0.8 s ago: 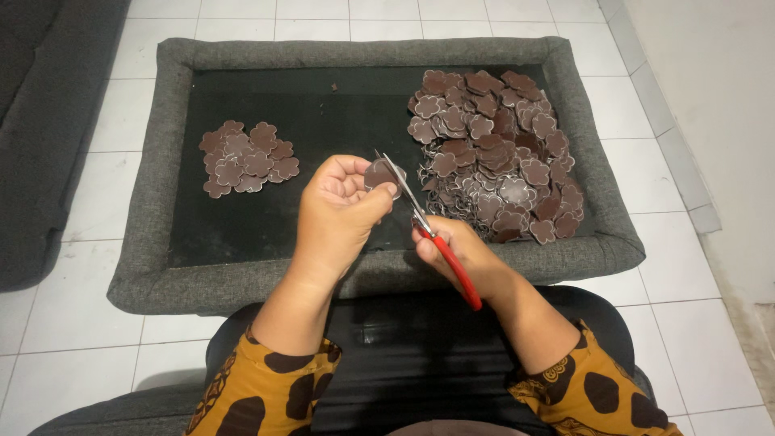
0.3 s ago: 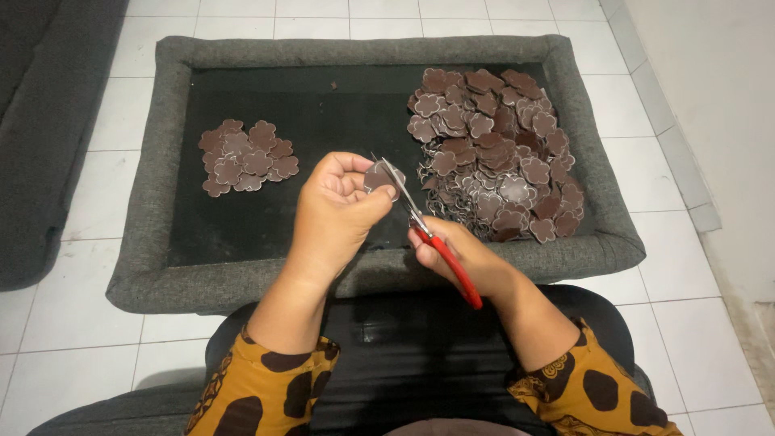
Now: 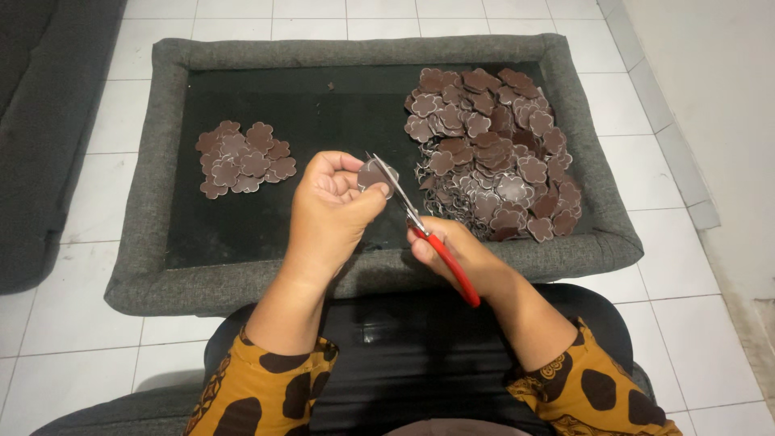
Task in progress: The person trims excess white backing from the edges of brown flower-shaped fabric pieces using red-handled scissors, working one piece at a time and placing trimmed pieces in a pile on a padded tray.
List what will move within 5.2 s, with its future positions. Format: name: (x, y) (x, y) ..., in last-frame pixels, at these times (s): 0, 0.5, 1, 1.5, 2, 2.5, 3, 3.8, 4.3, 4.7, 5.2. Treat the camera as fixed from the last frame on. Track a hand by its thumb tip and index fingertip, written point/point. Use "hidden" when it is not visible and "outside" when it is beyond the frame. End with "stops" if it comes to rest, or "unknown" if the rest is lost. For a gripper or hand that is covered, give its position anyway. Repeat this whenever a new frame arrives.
brown flower-shaped fabric piece: (377, 177) (380, 182) (378, 181) (390, 192) (396, 194) (406, 199) (401, 196) (390, 196) (388, 200) (385, 199) (376, 187)
left hand: (383, 187)/(363, 164) (387, 193)/(367, 170) (382, 190)/(362, 169) (396, 197)/(394, 195) (403, 199)/(402, 194) (407, 203)/(401, 205) (401, 197)/(399, 196) (391, 192)/(395, 186) (391, 194)/(396, 193) (388, 194)/(393, 192) (385, 191)/(387, 188)
right hand: (412, 246)/(419, 252) (410, 255)/(417, 254) (408, 249)/(417, 252) (420, 260)/(414, 253) (425, 255)/(414, 247) (425, 253)/(403, 232) (417, 242)/(412, 243) (416, 238)/(423, 253) (417, 248)/(422, 254) (414, 245)/(425, 254) (418, 234)/(416, 243)

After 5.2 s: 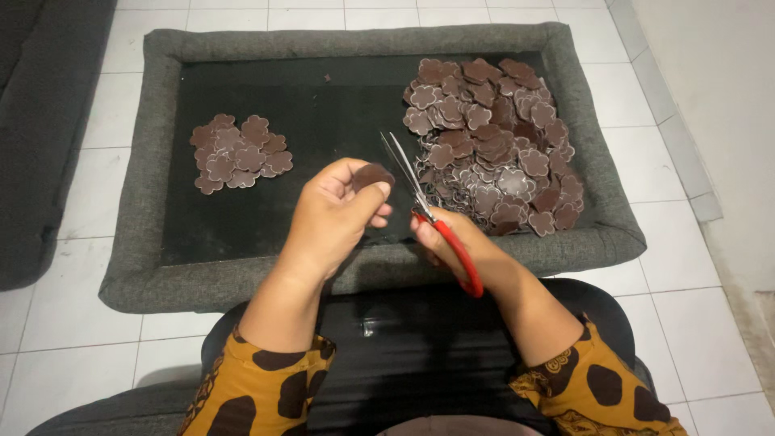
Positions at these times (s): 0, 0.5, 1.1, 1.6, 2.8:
left hand: (381, 184)/(383, 181) (385, 183)/(387, 180) (393, 186)/(390, 184) (390, 188)/(388, 183) (385, 183)/(368, 163)
right hand: (415, 229)/(414, 238) (410, 243)/(415, 251) (414, 247)/(425, 251) (410, 245)/(425, 249) (409, 244)/(417, 250)

